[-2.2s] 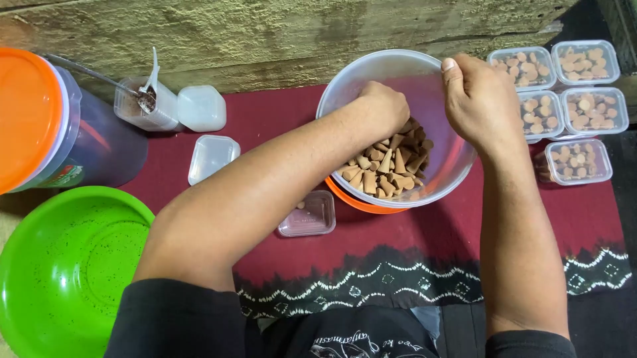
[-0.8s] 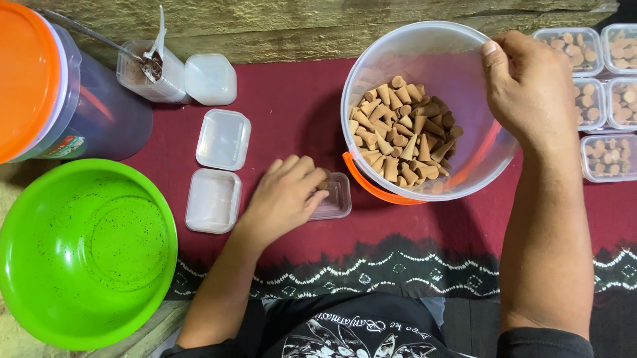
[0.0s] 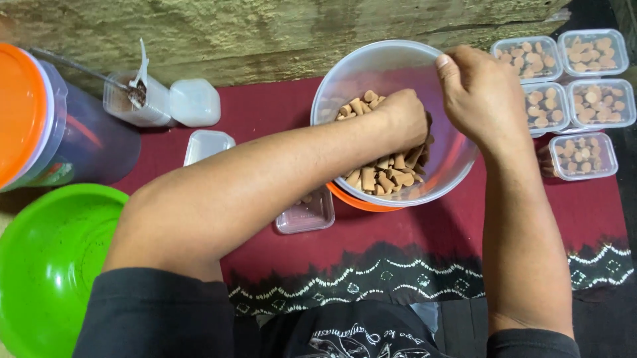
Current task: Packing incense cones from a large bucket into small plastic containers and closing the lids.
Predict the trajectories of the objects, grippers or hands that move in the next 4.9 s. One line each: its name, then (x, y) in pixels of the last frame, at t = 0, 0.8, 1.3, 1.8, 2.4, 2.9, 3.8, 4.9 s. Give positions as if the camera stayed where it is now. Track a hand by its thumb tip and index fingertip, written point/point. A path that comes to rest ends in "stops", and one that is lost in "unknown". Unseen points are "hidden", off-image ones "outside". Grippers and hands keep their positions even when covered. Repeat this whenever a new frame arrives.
left hand: (407, 131)/(398, 127) (314, 204)/(315, 197) (302, 188)/(301, 179) (404, 133)/(395, 143) (282, 154)/(278, 148) (282, 206)/(280, 199) (384, 132)/(378, 136) (294, 214)/(295, 206)

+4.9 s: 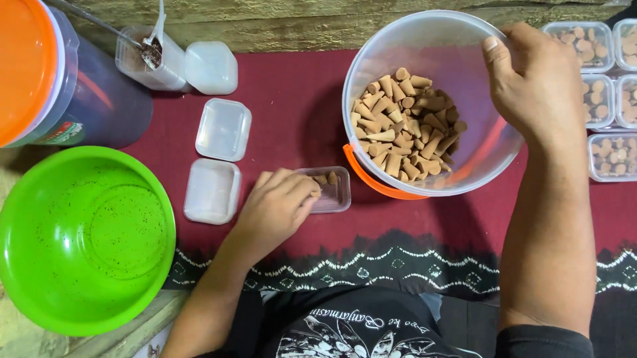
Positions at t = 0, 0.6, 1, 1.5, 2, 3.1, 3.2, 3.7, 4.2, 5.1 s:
left hand: (315, 198)/(316, 190) (313, 189)/(309, 184) (311, 190)/(307, 183) (439, 135)/(445, 142) (450, 155)/(442, 158) (442, 159)/(438, 168) (429, 164)/(435, 168) (457, 145)/(467, 145) (304, 166)/(298, 156) (333, 178)/(333, 176)
right hand: (494, 46)/(500, 42) (489, 53)/(501, 40) (490, 55)/(502, 38) (536, 25)/(509, 49) (526, 26)/(508, 64) (512, 29)/(504, 66) (510, 33)/(505, 65) (509, 38)/(511, 59) (500, 42)/(502, 46) (500, 38)/(502, 61)

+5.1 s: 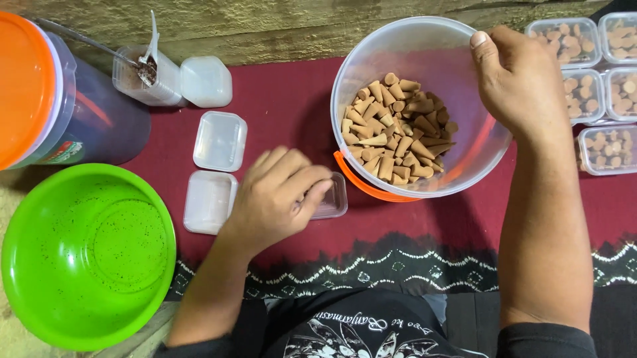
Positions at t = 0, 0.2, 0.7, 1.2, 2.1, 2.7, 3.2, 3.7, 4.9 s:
clear plastic bucket with orange handle: (421, 107) (425, 106) (426, 107) (425, 106) (424, 109) (422, 110) (421, 109) (419, 104) (440, 95)
left hand: (326, 180)/(325, 177) (417, 126)/(417, 110) (452, 118)/(432, 123) (438, 109)/(427, 130) (301, 161)/(302, 139) (329, 195)/(332, 186) (323, 194)/(317, 191) (402, 130)/(405, 129) (323, 163)/(323, 137)
right hand: (482, 40)/(484, 62) (497, 28)/(491, 69) (496, 32)/(488, 63) (487, 38)/(484, 58) (480, 52)/(485, 48) (477, 55)/(484, 49) (479, 51)/(484, 52) (495, 29)/(485, 58) (510, 23)/(502, 37)

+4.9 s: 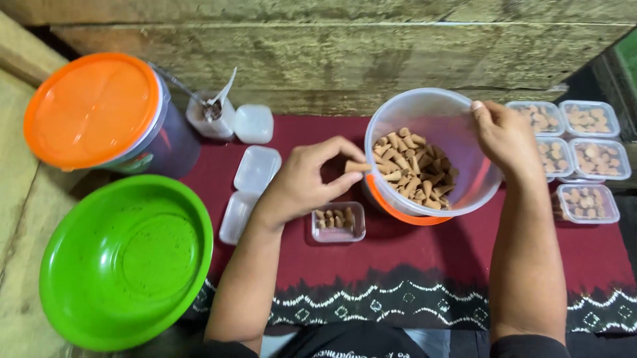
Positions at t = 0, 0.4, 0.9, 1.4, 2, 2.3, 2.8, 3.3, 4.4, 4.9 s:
clear plastic bucket with orange handle: (434, 152) (427, 157) (424, 158) (425, 159) (424, 161) (424, 160) (422, 161) stops
tan incense cone: (356, 167) (298, 219) hidden hidden hidden (317, 243) stops
left hand: (358, 181)/(361, 161) (300, 228)/(303, 214) (314, 235)/(319, 226) (316, 237)/(313, 238) (319, 208)/(329, 206) (417, 155)/(417, 157) (410, 169)/(408, 163) (423, 185)/(423, 172) (405, 170)/(406, 163) (424, 131)/(417, 142)
right hand: (479, 106)/(475, 116) (468, 117)/(468, 125) (460, 120)/(465, 125) (459, 124)/(464, 121) (459, 121)/(462, 120) (476, 110)/(462, 109) (471, 112)/(457, 112) (467, 113)/(458, 114) (463, 124)/(458, 117) (460, 126)/(457, 119)

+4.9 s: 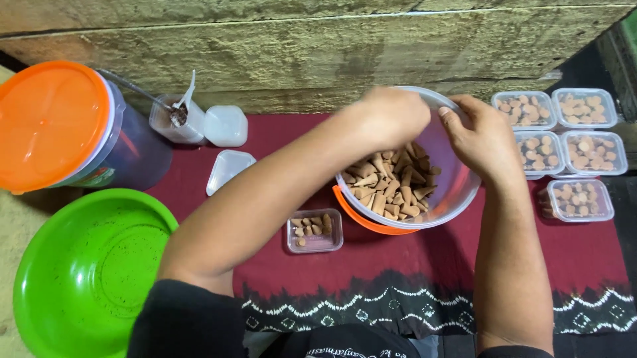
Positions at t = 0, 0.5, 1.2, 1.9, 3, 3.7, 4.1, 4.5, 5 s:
tan incense cone: hidden (292, 236) (304, 240) (314, 243) stops
left hand: (407, 122)/(400, 134) (291, 229)/(295, 228) (301, 242)/(312, 233) (395, 163)/(386, 166) (313, 242)/(317, 232) (326, 234)/(320, 226) (388, 154)/(388, 151) (386, 152)/(380, 151) (382, 138)/(379, 124)

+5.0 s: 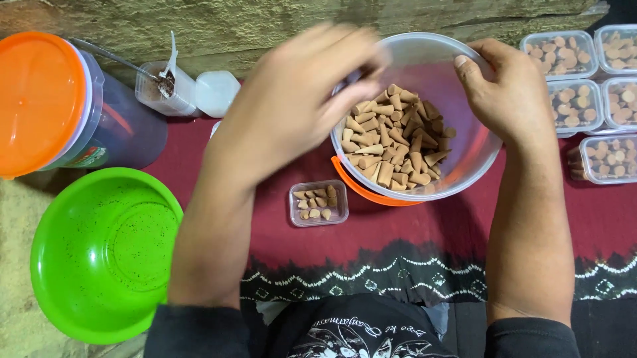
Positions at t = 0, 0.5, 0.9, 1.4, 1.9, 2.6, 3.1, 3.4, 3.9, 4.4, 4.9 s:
clear plastic bucket with orange handle: (417, 117) (417, 116) (417, 117) (422, 114) (418, 115) (424, 113) (425, 104) (430, 107) (404, 110) stops
left hand: (376, 93)/(370, 75) (328, 217)/(332, 213) (327, 217)/(333, 218) (380, 106)/(372, 103) (390, 100)/(394, 93) (401, 53)/(403, 54) (285, 202)/(287, 196) (297, 203)/(301, 192) (317, 190)/(315, 186) (303, 191)/(302, 187) (304, 185)/(301, 181)
right hand: (466, 65)/(469, 52) (464, 65)/(466, 56) (464, 64)/(465, 53) (479, 41)/(466, 69) (475, 45)/(470, 64) (473, 52)/(468, 53) (470, 47)/(467, 44) (473, 52)/(467, 48) (478, 59)/(468, 37) (343, 205)/(333, 193) (331, 200)/(339, 189)

